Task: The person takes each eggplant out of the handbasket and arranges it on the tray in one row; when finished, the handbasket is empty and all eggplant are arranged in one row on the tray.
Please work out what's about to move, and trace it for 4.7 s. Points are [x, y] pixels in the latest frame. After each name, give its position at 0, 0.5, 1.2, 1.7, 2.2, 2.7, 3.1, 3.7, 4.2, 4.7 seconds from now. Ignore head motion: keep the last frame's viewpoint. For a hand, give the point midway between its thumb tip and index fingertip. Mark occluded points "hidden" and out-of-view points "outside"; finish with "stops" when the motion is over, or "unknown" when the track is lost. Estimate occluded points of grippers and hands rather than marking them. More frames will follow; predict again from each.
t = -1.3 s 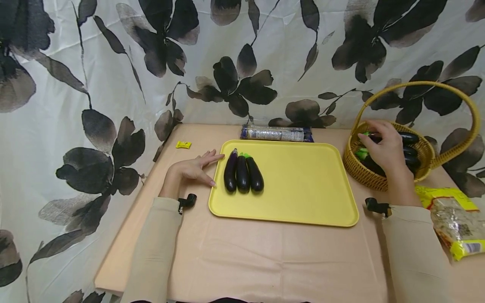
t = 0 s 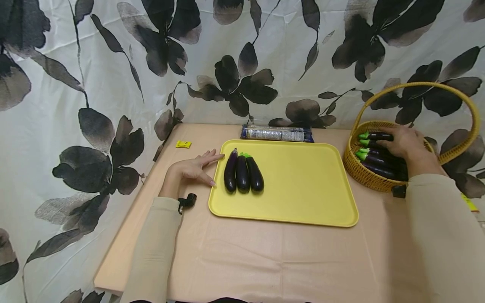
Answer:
dark purple eggplant with green stem: [390, 137] [390, 136] [391, 138] [389, 138] [382, 140] [381, 139] [377, 136] [345, 141] [323, 144] [302, 148]
right hand: [381, 131] [385, 131] [383, 135] [381, 131] [379, 130] [381, 126] [376, 126] [343, 130] [320, 135] [297, 140]

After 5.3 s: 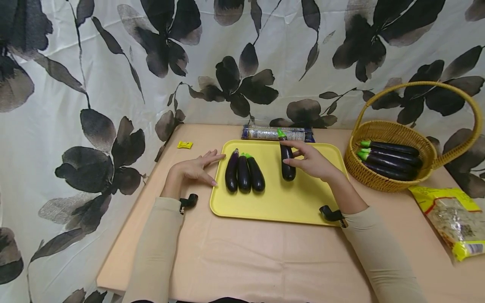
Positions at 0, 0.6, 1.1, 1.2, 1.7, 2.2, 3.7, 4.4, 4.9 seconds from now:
dark purple eggplant with green stem: [287, 158] [277, 167] [272, 171] [271, 172] stops
right hand: [282, 152] [271, 160] [265, 164] [264, 164] [261, 165] [261, 164] [334, 131] [357, 131] [367, 133]

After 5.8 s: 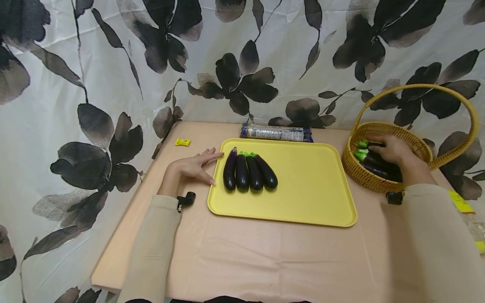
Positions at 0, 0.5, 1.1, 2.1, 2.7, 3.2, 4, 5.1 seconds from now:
dark purple eggplant with green stem: [388, 148] [388, 148] [388, 149] [391, 140] [389, 135] [388, 137] [363, 148] [333, 160]
right hand: [369, 140] [368, 140] [368, 143] [378, 126] [377, 119] [376, 120] [353, 124] [321, 136]

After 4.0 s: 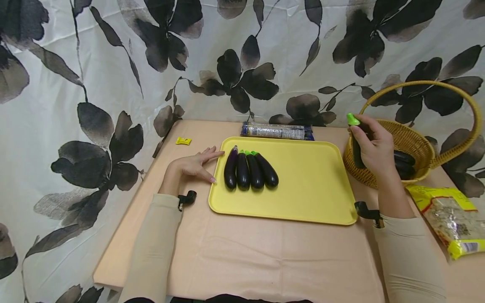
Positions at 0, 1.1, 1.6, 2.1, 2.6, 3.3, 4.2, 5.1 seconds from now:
dark purple eggplant with green stem: [360, 144] [329, 157] [314, 158] [298, 162] [285, 164] [283, 166] [280, 170] [279, 170]
right hand: [354, 121] [321, 134] [307, 140] [289, 143] [278, 150] [275, 155] [270, 161] [295, 142]

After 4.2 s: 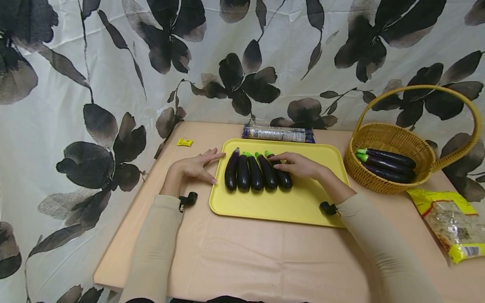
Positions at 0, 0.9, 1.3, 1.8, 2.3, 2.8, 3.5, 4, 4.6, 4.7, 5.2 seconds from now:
right hand: [271, 163] [296, 144] [321, 137] [346, 134] [364, 135] [370, 137] [377, 142] [380, 152] [383, 151] stops

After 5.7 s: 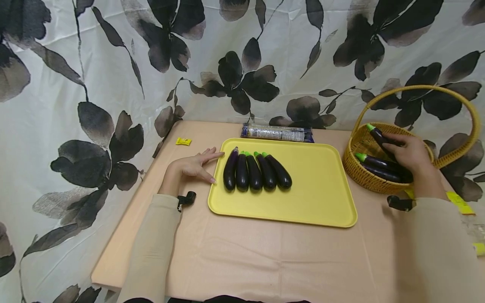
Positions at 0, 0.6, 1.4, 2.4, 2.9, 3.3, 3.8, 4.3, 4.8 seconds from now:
dark purple eggplant with green stem: [387, 145] [384, 142] [371, 143] [325, 158] [309, 167] [302, 169] [299, 174] [297, 176] [294, 176]
right hand: [386, 137] [387, 135] [374, 136] [322, 146] [305, 155] [297, 159] [292, 165] [289, 167] [289, 168]

